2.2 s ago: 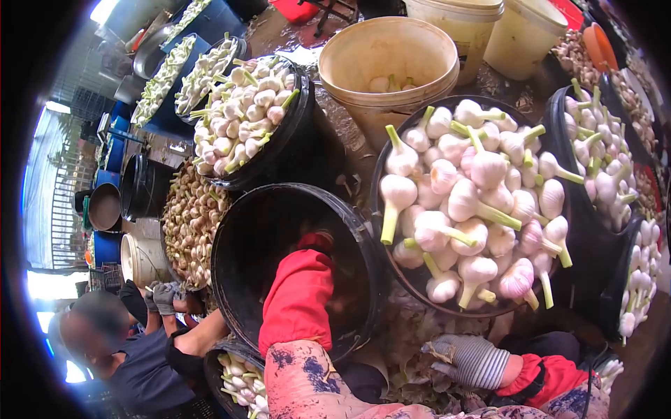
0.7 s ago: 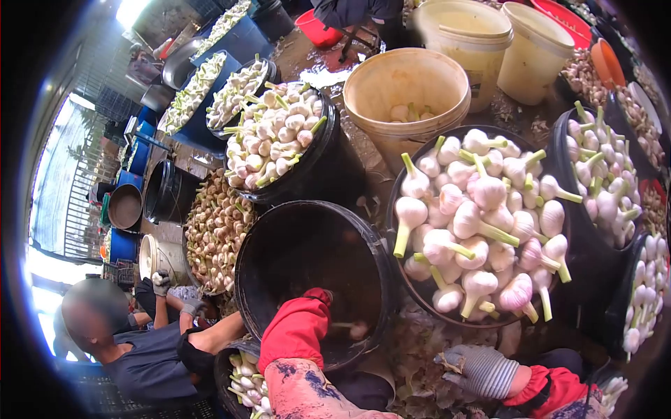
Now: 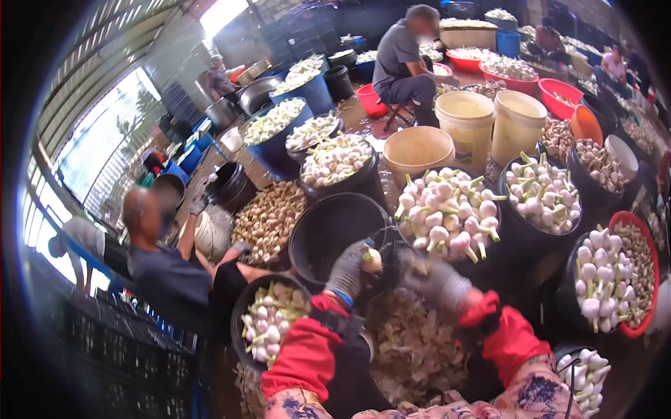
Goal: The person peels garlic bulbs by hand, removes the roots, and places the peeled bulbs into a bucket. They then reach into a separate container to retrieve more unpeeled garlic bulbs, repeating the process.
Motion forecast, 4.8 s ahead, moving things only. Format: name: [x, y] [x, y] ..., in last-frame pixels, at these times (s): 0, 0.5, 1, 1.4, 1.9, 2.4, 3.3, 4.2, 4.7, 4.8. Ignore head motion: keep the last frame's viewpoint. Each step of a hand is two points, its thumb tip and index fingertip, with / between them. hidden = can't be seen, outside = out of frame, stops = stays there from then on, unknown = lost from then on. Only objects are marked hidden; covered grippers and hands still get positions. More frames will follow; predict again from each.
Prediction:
small knife with wrapped handle: [413, 264] [393, 242] [416, 317] [434, 317] [438, 320] [437, 331] [427, 338] [445, 326] [428, 334] [435, 325]
garlic bulb with short stem: [371, 260] [413, 362] [384, 342] [414, 335] [415, 337] [418, 348] [408, 333] [390, 352] [385, 337] [395, 325]
left hand: [365, 246]/[372, 244] [418, 376]/[416, 354] [394, 352]/[381, 328] [420, 343]/[412, 325] [417, 344]/[413, 326] [425, 360]/[415, 338] [414, 336]/[396, 320] [381, 340]/[387, 336] [369, 327]/[384, 327] [382, 320]/[390, 315]
right hand: [408, 276]/[401, 256] [308, 88]/[312, 79] [400, 333]/[399, 310] [422, 324]/[419, 313] [424, 330]/[421, 316] [422, 342]/[420, 328] [414, 346]/[412, 341] [428, 332]/[429, 320] [417, 346]/[424, 337] [423, 336]/[436, 335]

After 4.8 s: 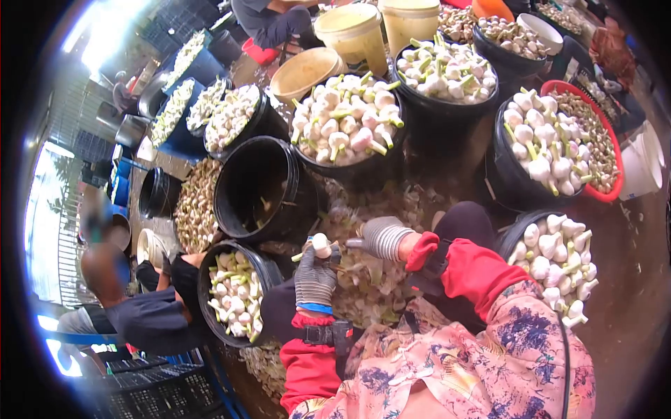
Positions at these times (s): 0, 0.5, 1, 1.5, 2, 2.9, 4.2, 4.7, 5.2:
small knife with wrapped handle: [360, 230] [354, 227] [349, 225] [346, 210] [357, 205] [377, 226] [369, 233] [370, 231] [365, 228]
garlic bulb with short stem: [320, 245] [334, 115] hidden hidden hidden hidden hidden hidden hidden
garlic bulb with green stem: hidden hidden hidden hidden [337, 227] [354, 252] [339, 255] [343, 258] [341, 260]
left hand: [305, 244]/[312, 237] [338, 112]/[319, 99] [283, 180]/[279, 174] [288, 177]/[289, 177] [342, 225]/[341, 214] [361, 259]/[347, 241] [337, 252]/[336, 247] [320, 254]/[344, 250] [353, 259]/[345, 247]
right hand: [350, 246]/[368, 240] [343, 234]/[365, 233] [343, 231]/[359, 231] [342, 218]/[350, 214] [342, 222]/[338, 205] [362, 240]/[357, 220] [355, 252]/[356, 226] [354, 246]/[351, 226] [355, 248]/[351, 230]

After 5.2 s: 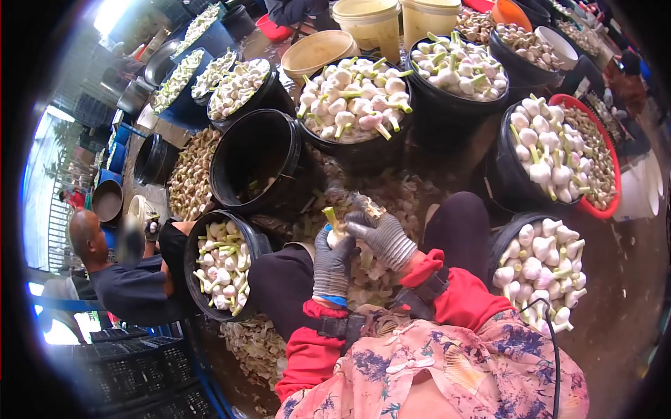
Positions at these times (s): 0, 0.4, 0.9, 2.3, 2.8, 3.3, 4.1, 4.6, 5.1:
small knife with wrapped handle: [365, 205] [361, 216] [363, 185] [360, 222] [350, 213] [343, 207] [335, 175] [373, 172] [380, 191]
garlic bulb with green stem: [337, 236] [338, 239] [331, 257] [343, 241] [325, 155] hidden hidden hidden hidden
garlic bulb with green stem: hidden hidden hidden hidden hidden hidden [269, 135] [340, 190] [347, 211]
dry tan garlic stalk piece: hidden hidden hidden hidden hidden hidden [258, 122] [312, 195] [318, 224]
left hand: [348, 236]/[341, 224] [342, 240]/[345, 224] [331, 267]/[321, 222] [343, 246]/[320, 212] [322, 157]/[316, 141] [257, 133]/[257, 138] [266, 129]/[273, 131] [352, 194]/[328, 183] [366, 219]/[336, 207]
right hand: [352, 224]/[350, 205] [349, 232]/[344, 210] [350, 196]/[348, 182] [349, 234]/[343, 212] [359, 202]/[353, 202] [344, 210]/[347, 206] [331, 183]/[332, 175] [353, 180]/[357, 163] [365, 202]/[360, 185]

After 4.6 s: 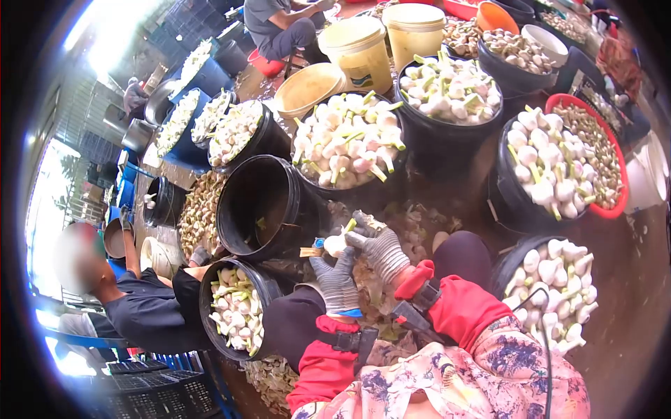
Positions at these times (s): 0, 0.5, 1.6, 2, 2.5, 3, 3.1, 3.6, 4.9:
small knife with wrapped handle: [368, 223] [376, 242] hidden hidden hidden [358, 265] [354, 260] [407, 225] [362, 264]
garlic bulb with green stem: [337, 244] [345, 265] [345, 276] [348, 263] [348, 292] [312, 290] [324, 291] [321, 283] hidden
dry tan garlic stalk piece: [310, 251] [317, 281] hidden hidden hidden [321, 269] [324, 273] [320, 262] [292, 197]
left hand: [348, 248]/[325, 238] [363, 273]/[334, 262] [324, 267]/[337, 256] [321, 254]/[345, 247] [334, 283]/[338, 272] [284, 281]/[306, 267] [299, 281]/[312, 265] [288, 270]/[312, 266] [273, 205]/[279, 198]
right hand: [348, 235]/[352, 214] [361, 255]/[356, 238] [352, 284]/[352, 275] [358, 278]/[354, 265] [358, 264]/[357, 256] [350, 290]/[346, 259] [337, 287]/[335, 257] [382, 236]/[378, 222] [363, 277]/[368, 269]

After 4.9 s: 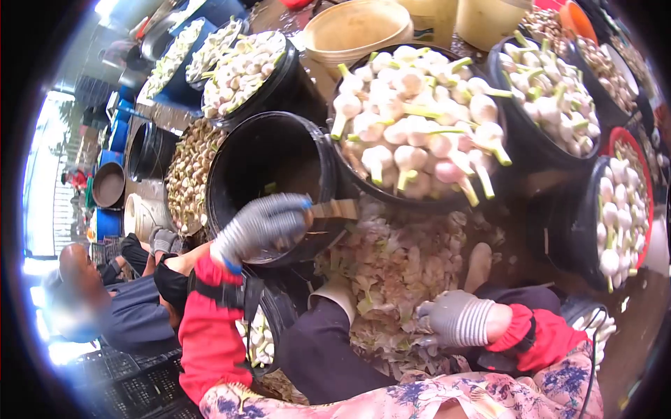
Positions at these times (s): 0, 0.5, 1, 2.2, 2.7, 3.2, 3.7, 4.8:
small knife with wrapped handle: [424, 319] [421, 303] [418, 286] [434, 289] [474, 340] [439, 363] [455, 307] [429, 322]
dry tan garlic stalk piece: [334, 209] [365, 226] [398, 245] hidden hidden hidden hidden hidden
garlic bulb with thick stem: hidden hidden hidden [379, 317] [426, 370] [405, 357] [400, 361] [374, 344]
left hand: [301, 222]/[310, 206] [351, 165]/[338, 152] [353, 281]/[377, 240] [391, 332]/[374, 288] [403, 381]/[430, 357] [344, 342]/[380, 314] [367, 383]/[393, 358] [344, 338]/[364, 324]
right hand: [426, 341]/[429, 324] [407, 294]/[412, 283] [419, 306]/[421, 293] [409, 311]/[407, 281] [452, 357]/[450, 339] [420, 378]/[419, 363] [438, 317]/[437, 309] [417, 351]/[415, 320]

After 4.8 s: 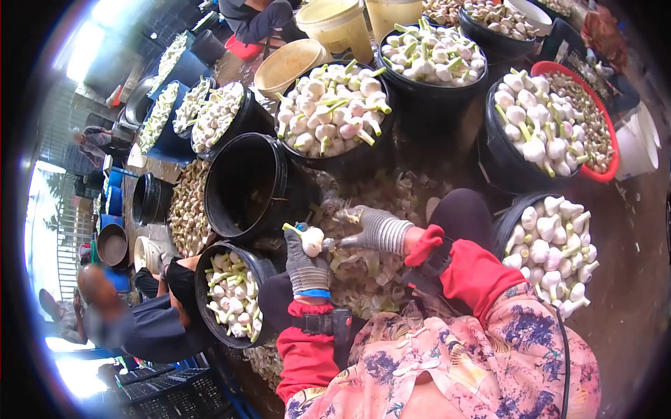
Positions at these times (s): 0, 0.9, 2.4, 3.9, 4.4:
small knife with wrapped handle: [347, 216] hidden [311, 180] [360, 234] [353, 243]
garlic bulb with thick stem: [311, 240] [289, 94] hidden hidden hidden
pinkish garlic bulb with green stem: hidden hidden [271, 197] [327, 245] [329, 243]
left hand: [287, 232]/[301, 225] [311, 96]/[308, 91] [262, 189]/[253, 158] [292, 234]/[322, 223] [330, 242]/[327, 237]
right hand: [345, 240]/[340, 220] [354, 240]/[349, 239] [302, 204]/[300, 186] [342, 250]/[340, 243] [338, 258]/[336, 251]

